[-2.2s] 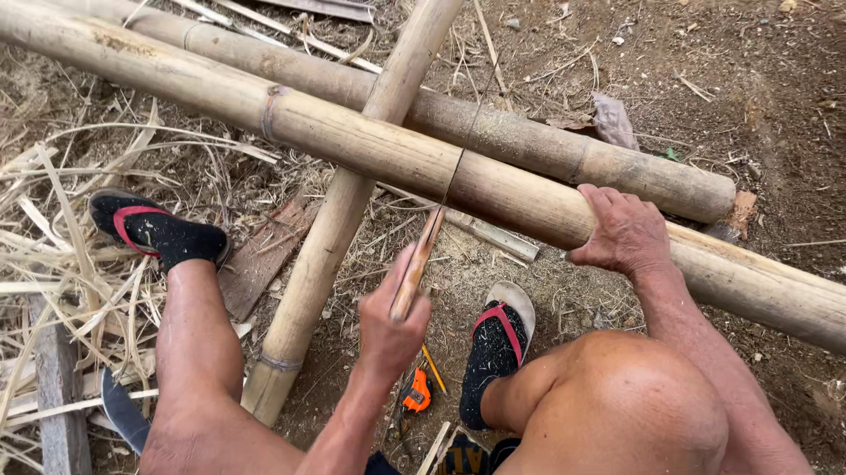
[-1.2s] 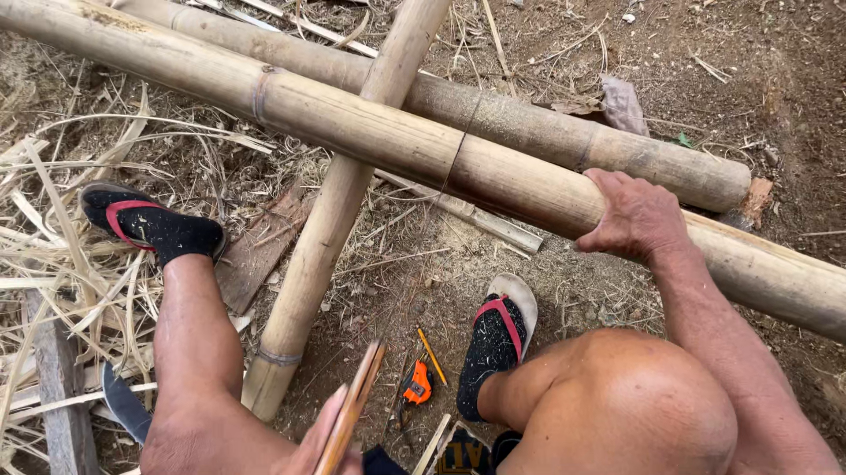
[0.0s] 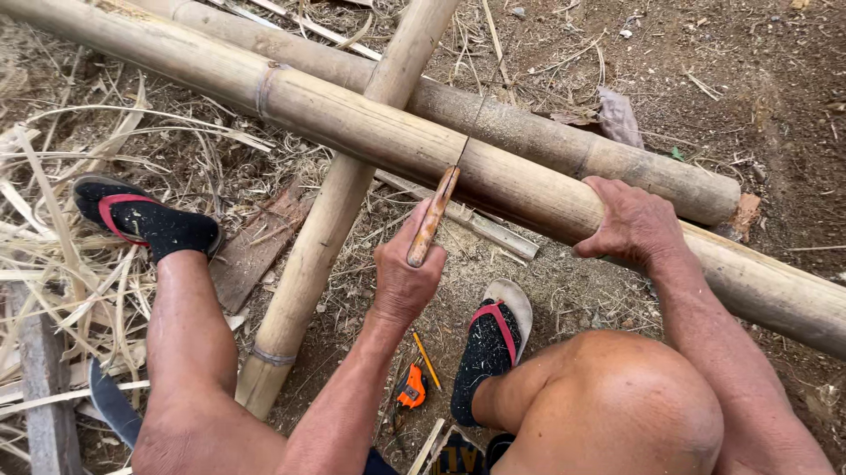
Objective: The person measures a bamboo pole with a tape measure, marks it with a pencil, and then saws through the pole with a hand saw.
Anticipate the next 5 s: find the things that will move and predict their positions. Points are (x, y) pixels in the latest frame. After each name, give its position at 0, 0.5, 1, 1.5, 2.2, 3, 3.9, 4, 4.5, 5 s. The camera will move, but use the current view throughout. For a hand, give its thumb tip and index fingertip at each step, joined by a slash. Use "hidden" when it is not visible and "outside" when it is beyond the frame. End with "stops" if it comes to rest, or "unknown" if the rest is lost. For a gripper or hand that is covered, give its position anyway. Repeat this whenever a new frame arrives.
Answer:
hand saw with wooden handle: (465, 145) (423, 237) (474, 124) (393, 306) (408, 275) (386, 310) (458, 151) (457, 148) (389, 303) (429, 198)
left hand: (425, 247)/(420, 200) (376, 366)/(367, 324) (438, 228)/(436, 184) (333, 445)/(355, 405) (359, 408)/(357, 376) (355, 396)/(344, 350) (420, 250)/(410, 208) (423, 254)/(411, 206) (361, 376)/(350, 340) (391, 320)/(380, 269)
right hand: (577, 255)/(587, 181) (581, 251)/(577, 183) (582, 255)/(589, 181) (582, 254)/(581, 184) (585, 247)/(580, 177) (585, 243)/(580, 174) (565, 245)/(587, 178) (565, 243)/(587, 174) (563, 243)/(586, 171) (569, 237)/(588, 163)

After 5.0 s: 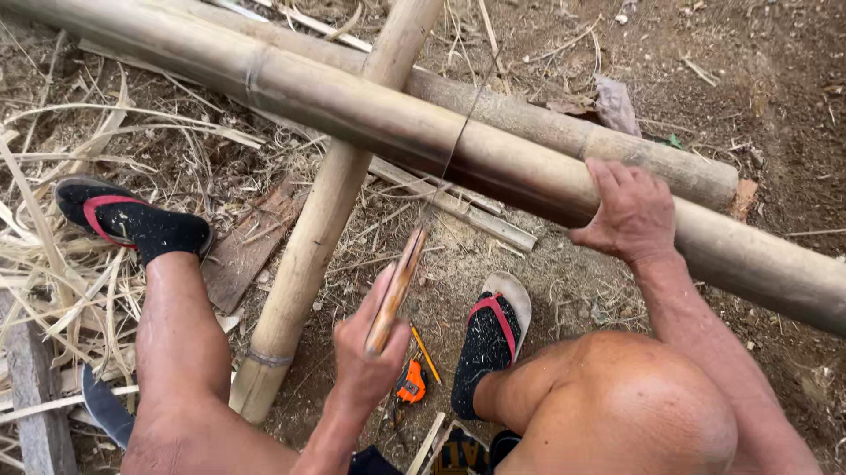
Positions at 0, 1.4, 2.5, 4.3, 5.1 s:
hand saw with wooden handle: (435, 195) (480, 114) (383, 314) (430, 212) (465, 136)
left hand: (396, 320)/(385, 268) (435, 225)/(429, 174) (345, 444)/(340, 390) (388, 337)/(380, 292) (423, 234)/(418, 193)

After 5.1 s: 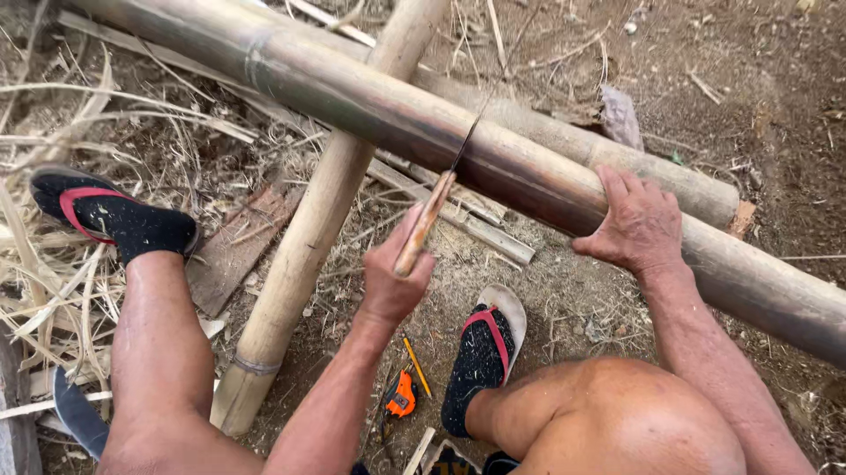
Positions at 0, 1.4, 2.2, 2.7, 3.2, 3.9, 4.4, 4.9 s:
hand saw with wooden handle: (467, 142) (418, 237) (436, 188) (463, 150) (454, 171) (460, 149) (433, 206) (387, 308)
left hand: (419, 244)/(415, 201) (379, 367)/(375, 322) (388, 301)/(385, 261) (417, 265)/(410, 213) (411, 288)/(401, 242) (411, 269)/(403, 217) (389, 322)/(382, 278) (341, 457)/(340, 396)
right hand: (575, 249)/(599, 169) (575, 252)/(597, 175) (578, 244)/(597, 166) (582, 260)/(599, 176) (587, 263)/(607, 179) (584, 262)/(604, 179) stops

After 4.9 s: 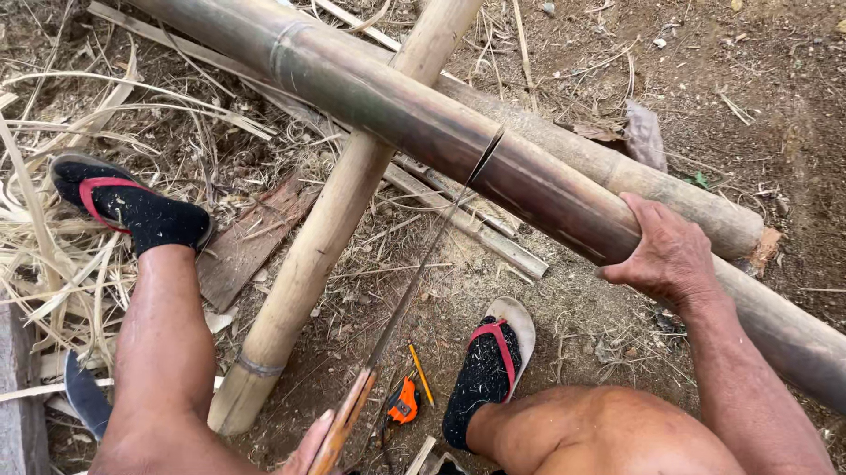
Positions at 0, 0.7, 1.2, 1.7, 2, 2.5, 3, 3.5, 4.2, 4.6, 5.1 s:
hand saw with wooden handle: (395, 317) (377, 339) (455, 254) (494, 147) (409, 275) (459, 201) (359, 291) (346, 332) outside stops
long green-brown bamboo pole: (420, 121) (413, 129) (417, 121) (416, 117) (416, 120) (417, 124) (306, 67) stops
shorter tan-brown bamboo section: hidden hidden hidden hidden hidden hidden (657, 316) (652, 317) (652, 317) (661, 309) (654, 398)
left hand: (342, 466)/(344, 404) (349, 425)/(342, 377) (398, 342)/(393, 293) (443, 250)/(441, 204) (364, 403)/(356, 359) (424, 285)/(421, 232) (373, 390)/(365, 342) (291, 414)/(292, 430) (412, 314)/(390, 295) (486, 226)/(459, 188) (464, 303)/(448, 301)
right hand: (600, 277)/(624, 195) (591, 281)/(615, 202) (598, 276)/(618, 194) (595, 278)/(620, 201) (592, 278)/(619, 202) (586, 286)/(613, 212) (570, 291)/(585, 237) (607, 318)/(623, 308) (622, 345)/(608, 342) (660, 353)/(630, 349) (711, 354)/(675, 318)

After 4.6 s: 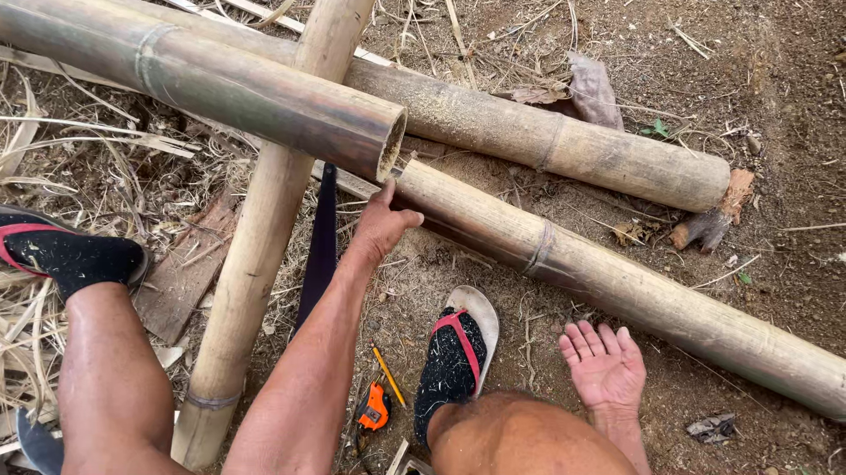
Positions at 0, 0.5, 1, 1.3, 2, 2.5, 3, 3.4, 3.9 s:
shorter tan-brown bamboo section: (621, 284) (611, 387) outside outside outside outside outside hidden hidden
left hand: (419, 220)/(390, 180) (382, 314)/(370, 312) outside outside outside outside outside (169, 421)/(180, 417) (296, 405)/(305, 402)
right hand: (623, 331)/(600, 327) (656, 338)/(629, 296) (358, 349)/(351, 248) outside/(84, 440) outside unknown

